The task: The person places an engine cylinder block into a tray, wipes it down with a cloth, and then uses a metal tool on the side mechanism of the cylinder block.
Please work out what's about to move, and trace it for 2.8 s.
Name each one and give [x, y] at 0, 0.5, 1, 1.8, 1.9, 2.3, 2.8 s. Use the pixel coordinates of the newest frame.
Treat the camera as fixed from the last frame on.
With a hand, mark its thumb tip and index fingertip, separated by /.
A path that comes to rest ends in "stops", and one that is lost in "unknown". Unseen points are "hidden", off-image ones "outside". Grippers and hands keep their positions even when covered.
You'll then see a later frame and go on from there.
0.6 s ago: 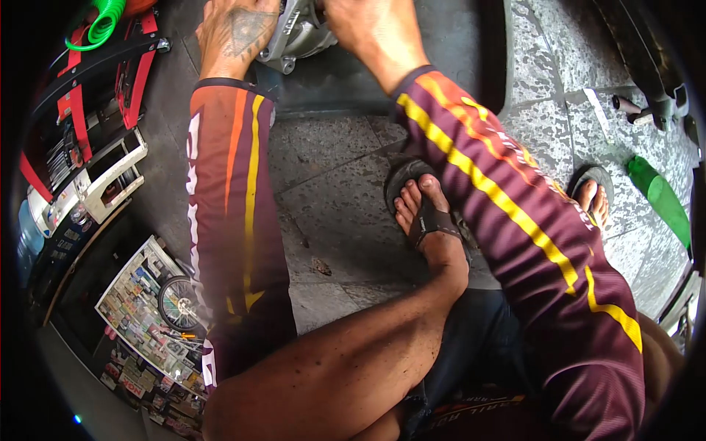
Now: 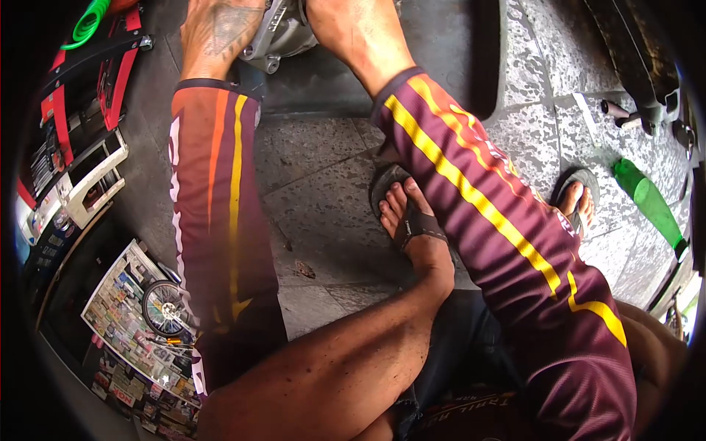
silver engine cylinder block: [282, 22] [283, 17] [288, 16] [288, 12] [287, 13] outside outside
small dark metal tool: hidden outside outside outside outside [420, 76] [538, 170]
right hand: outside outside outside outside outside [403, 81]/[399, 87] [534, 214]/[509, 171]

